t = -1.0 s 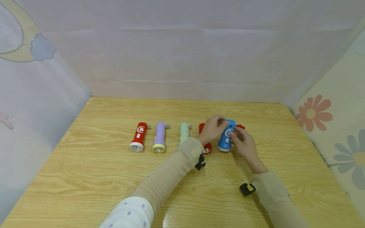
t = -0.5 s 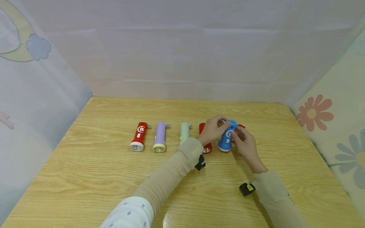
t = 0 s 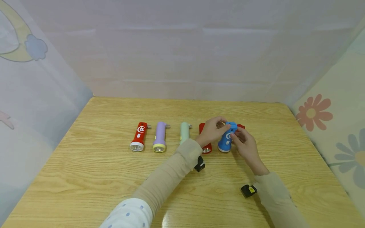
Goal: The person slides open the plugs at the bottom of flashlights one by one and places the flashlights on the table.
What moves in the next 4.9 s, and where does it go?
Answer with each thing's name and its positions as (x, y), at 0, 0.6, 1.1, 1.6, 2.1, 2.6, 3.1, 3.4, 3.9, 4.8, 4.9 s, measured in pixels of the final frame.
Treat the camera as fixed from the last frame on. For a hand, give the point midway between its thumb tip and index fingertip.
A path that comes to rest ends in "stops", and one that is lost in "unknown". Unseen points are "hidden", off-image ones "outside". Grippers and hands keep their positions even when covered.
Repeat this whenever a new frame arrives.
left hand: (234, 125) (235, 130) (234, 132) stops
right hand: (236, 131) (236, 134) (235, 137) stops

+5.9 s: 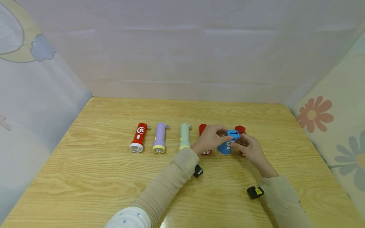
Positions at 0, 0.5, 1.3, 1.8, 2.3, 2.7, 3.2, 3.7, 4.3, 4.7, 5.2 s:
left hand: (236, 136) (235, 133) (233, 131) (232, 129) (232, 132) (231, 131) (229, 131) (228, 130) (227, 132) (229, 135) (229, 136)

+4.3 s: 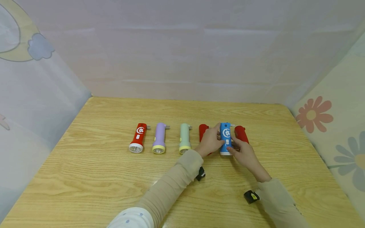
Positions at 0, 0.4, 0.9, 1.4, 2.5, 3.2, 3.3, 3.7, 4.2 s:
left hand: (227, 132) (229, 135) (228, 137) (228, 139) (226, 142) (227, 139) (227, 136) (228, 131) (230, 135)
right hand: (233, 142) (234, 141) (233, 141) (233, 141) (231, 141) (232, 141) (233, 142) (239, 142) (245, 146)

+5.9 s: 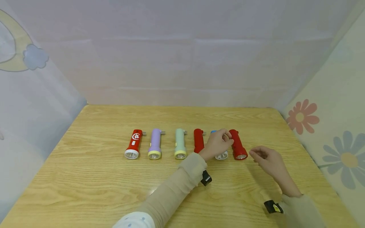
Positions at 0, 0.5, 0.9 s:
left hand: (237, 140) (240, 132) (239, 130)
right hand: (254, 152) (252, 144) (250, 140)

